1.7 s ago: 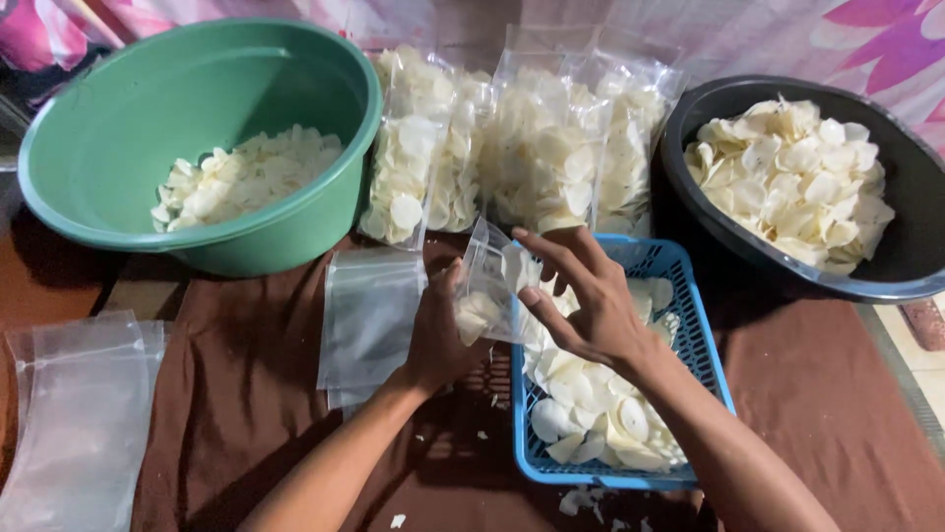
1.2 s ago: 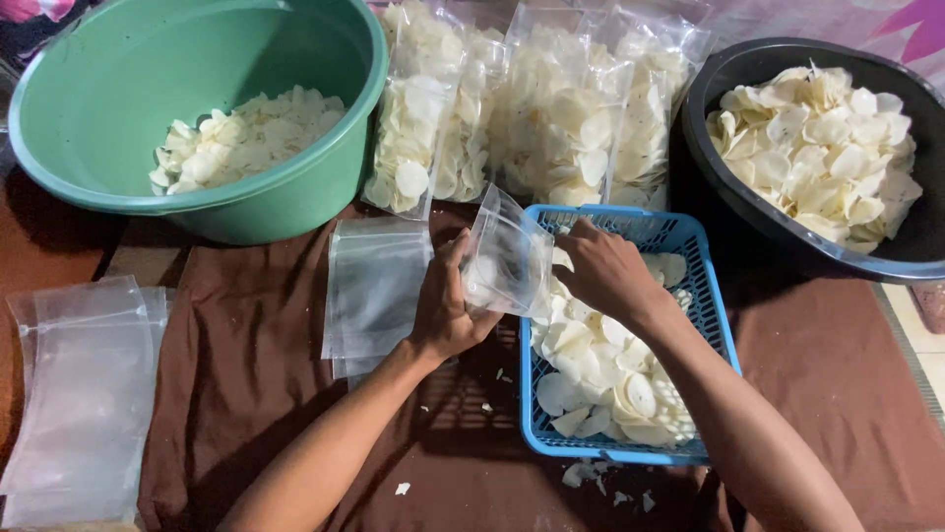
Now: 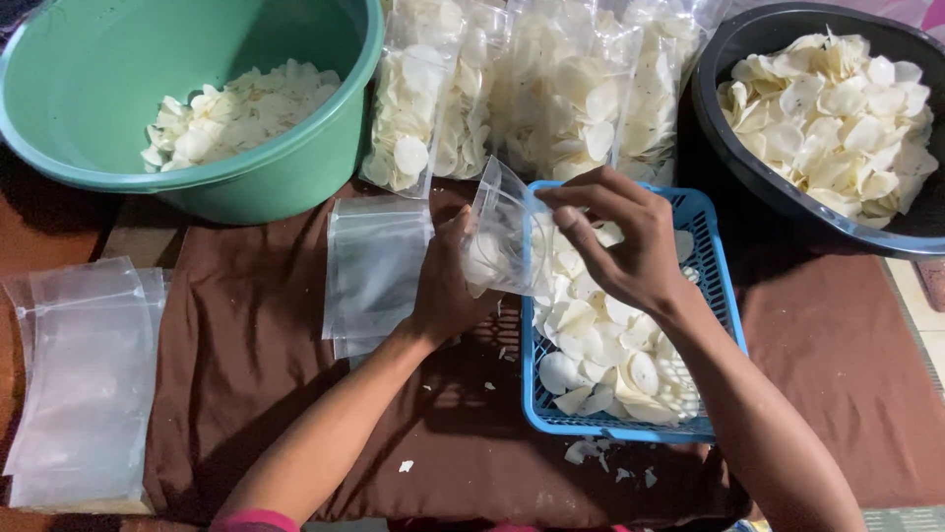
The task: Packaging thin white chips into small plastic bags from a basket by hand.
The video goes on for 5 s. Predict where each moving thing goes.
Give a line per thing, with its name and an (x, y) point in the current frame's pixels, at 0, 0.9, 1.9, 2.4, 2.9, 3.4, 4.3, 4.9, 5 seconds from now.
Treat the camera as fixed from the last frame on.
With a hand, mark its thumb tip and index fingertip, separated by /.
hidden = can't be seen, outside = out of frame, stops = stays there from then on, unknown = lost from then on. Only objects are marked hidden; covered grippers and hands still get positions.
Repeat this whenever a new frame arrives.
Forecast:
right hand: (559, 205)/(545, 197) (583, 179)/(595, 197) (569, 203)/(577, 207) (567, 188)/(572, 203) (532, 277)/(548, 258) (546, 264)/(554, 247) (583, 182)/(612, 221) (578, 189)/(602, 212) (578, 214)/(591, 211)

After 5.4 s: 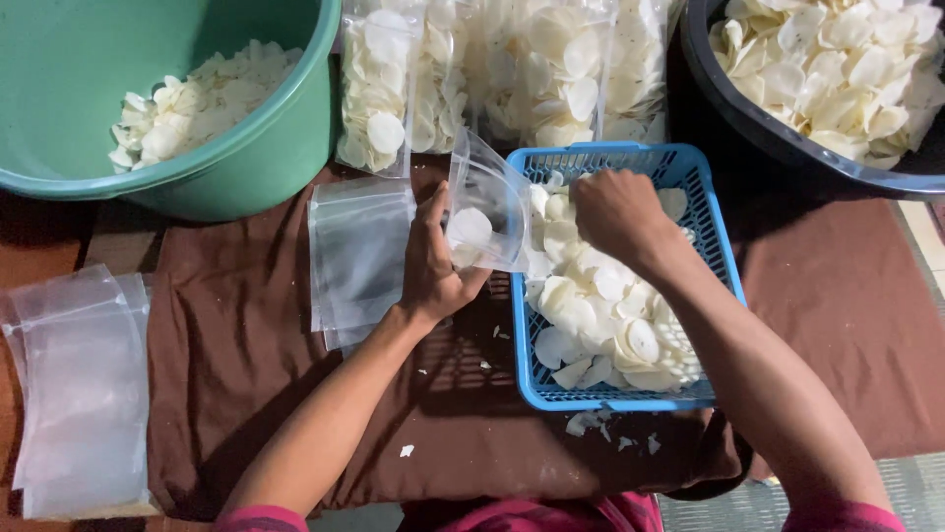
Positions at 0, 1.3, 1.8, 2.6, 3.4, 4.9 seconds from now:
right hand: (583, 216)/(591, 211) (597, 219)/(600, 217) (540, 189)/(559, 206) (587, 196)/(600, 205) (563, 202)/(571, 186) (550, 228)/(558, 212)

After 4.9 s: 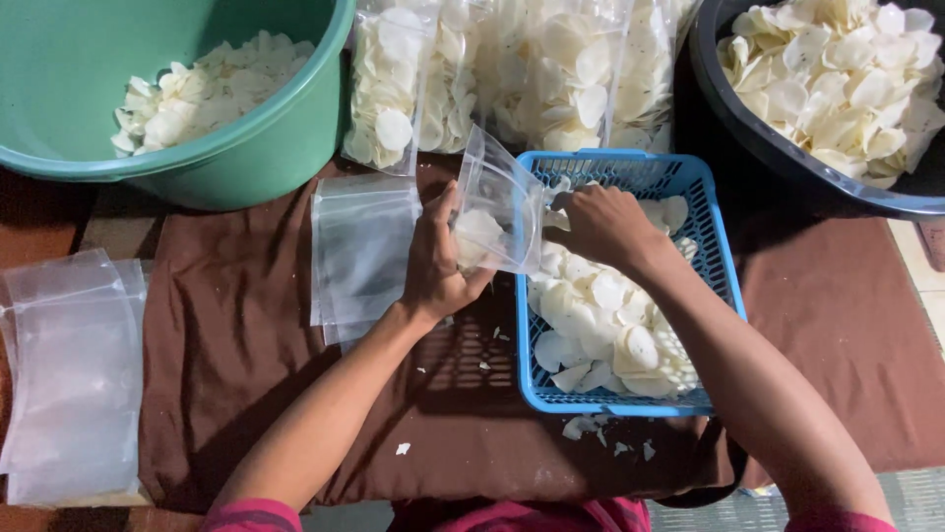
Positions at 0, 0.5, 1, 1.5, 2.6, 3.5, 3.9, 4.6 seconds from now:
clear plastic zip bag with chips: (496, 207) (493, 211) (477, 200) (478, 198) (469, 177) (456, 185) (482, 183) (500, 199)
right hand: (553, 230)/(561, 215) (573, 167)/(577, 175) (556, 191)/(554, 200) (563, 175)/(571, 183) (574, 209)/(582, 178) (604, 266)/(603, 227) (587, 216)/(602, 219) (589, 153)/(605, 169)

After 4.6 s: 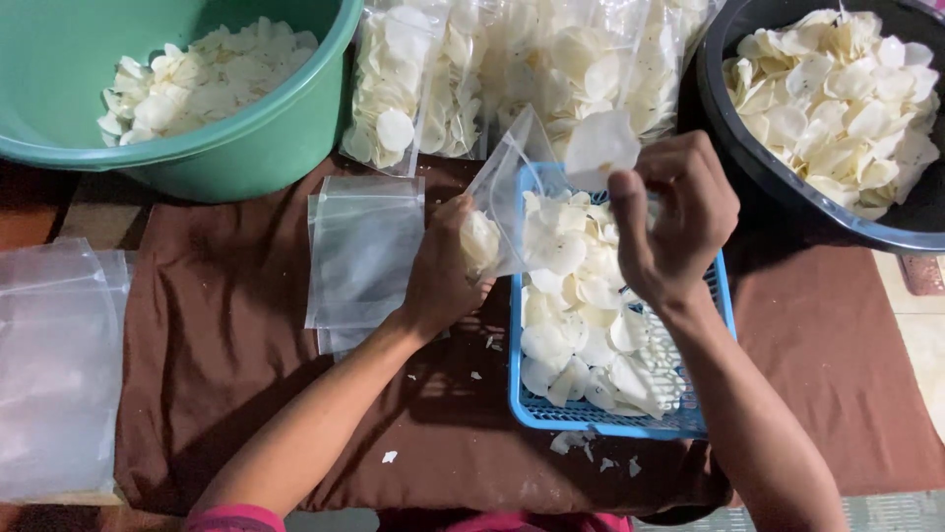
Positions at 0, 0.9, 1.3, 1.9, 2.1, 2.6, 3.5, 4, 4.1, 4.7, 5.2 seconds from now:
clear plastic zip bag with chips: (506, 204) (509, 198) (507, 199) (510, 204) (464, 216) (489, 188) (465, 200) (511, 202) (513, 211) (469, 195) (495, 187)
thin white chip: hidden hidden hidden hidden hidden hidden hidden (604, 156) (578, 175) hidden hidden
left hand: (503, 270)/(472, 199) (503, 256)/(474, 196) (495, 275)/(474, 200) (500, 265)/(476, 202) (505, 254)/(454, 189) (497, 254)/(461, 189) (495, 247)/(457, 188) (509, 267)/(478, 201) (511, 260)/(485, 203) (496, 251)/(449, 189) (496, 253)/(464, 189)
right hand: (610, 167)/(622, 182) (573, 253)/(572, 235) (608, 149)/(619, 173) (613, 152)/(612, 202) (586, 213)/(590, 207) (581, 211)/(578, 206) (564, 235)/(564, 209) (611, 164)/(654, 141) (587, 183)/(615, 175) (564, 229)/(559, 201) (581, 188)/(593, 197)

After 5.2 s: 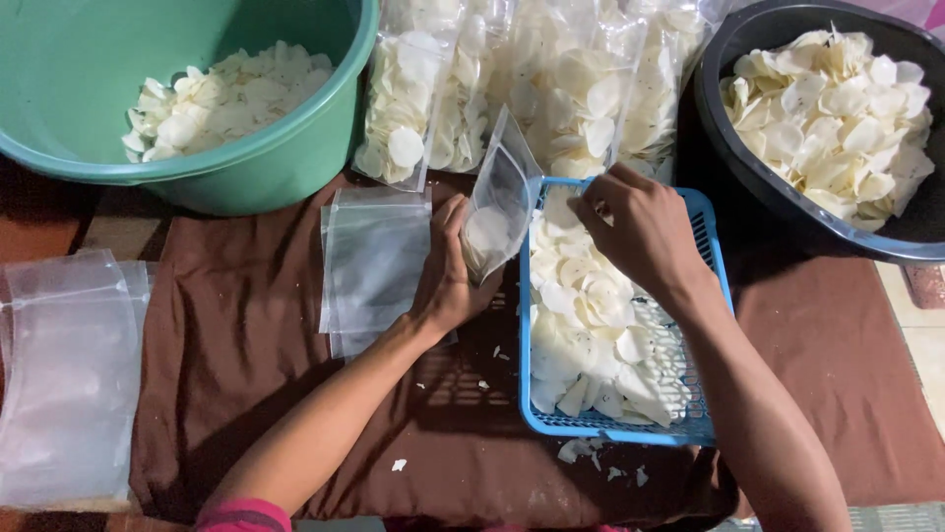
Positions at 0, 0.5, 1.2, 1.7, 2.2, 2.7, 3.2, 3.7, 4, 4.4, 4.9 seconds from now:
clear plastic zip bag with chips: (499, 199) (517, 212) (513, 209) (464, 229) (500, 203) (504, 202) (516, 211) (506, 199) (505, 204) (514, 207) (502, 194)
right hand: (582, 200)/(594, 209) (592, 183)/(611, 218) (592, 178)/(607, 132) (593, 175)/(589, 151) (573, 260)/(577, 233) (597, 188)/(595, 180) (586, 183)/(559, 181) (581, 240)/(581, 235) (596, 175)/(585, 170) (589, 188)/(551, 183) (571, 298)/(587, 257)

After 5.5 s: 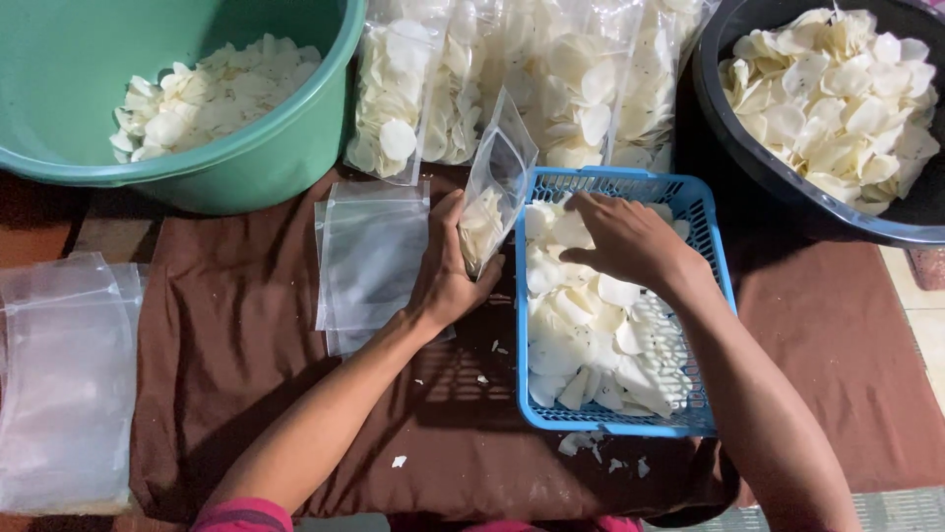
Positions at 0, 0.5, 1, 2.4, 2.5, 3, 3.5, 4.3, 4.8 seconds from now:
clear plastic zip bag with chips: (495, 186) (515, 203) (482, 184) (486, 232) (490, 201) (504, 194) stops
left hand: (503, 258)/(467, 193) (509, 277)/(483, 202) (509, 257)/(455, 187) (506, 272)/(459, 196) (506, 263)/(458, 196) (500, 262)/(466, 191) (501, 263)/(473, 195) (505, 272)/(475, 200) (507, 261)/(469, 193)
right hand: (571, 250)/(573, 208) (539, 219)/(564, 127) (559, 227)/(559, 197) (598, 162)/(576, 117) (576, 172)/(570, 137) (534, 234)/(535, 202) (549, 235)/(544, 211) (580, 165)/(548, 166) (565, 237)/(571, 210)

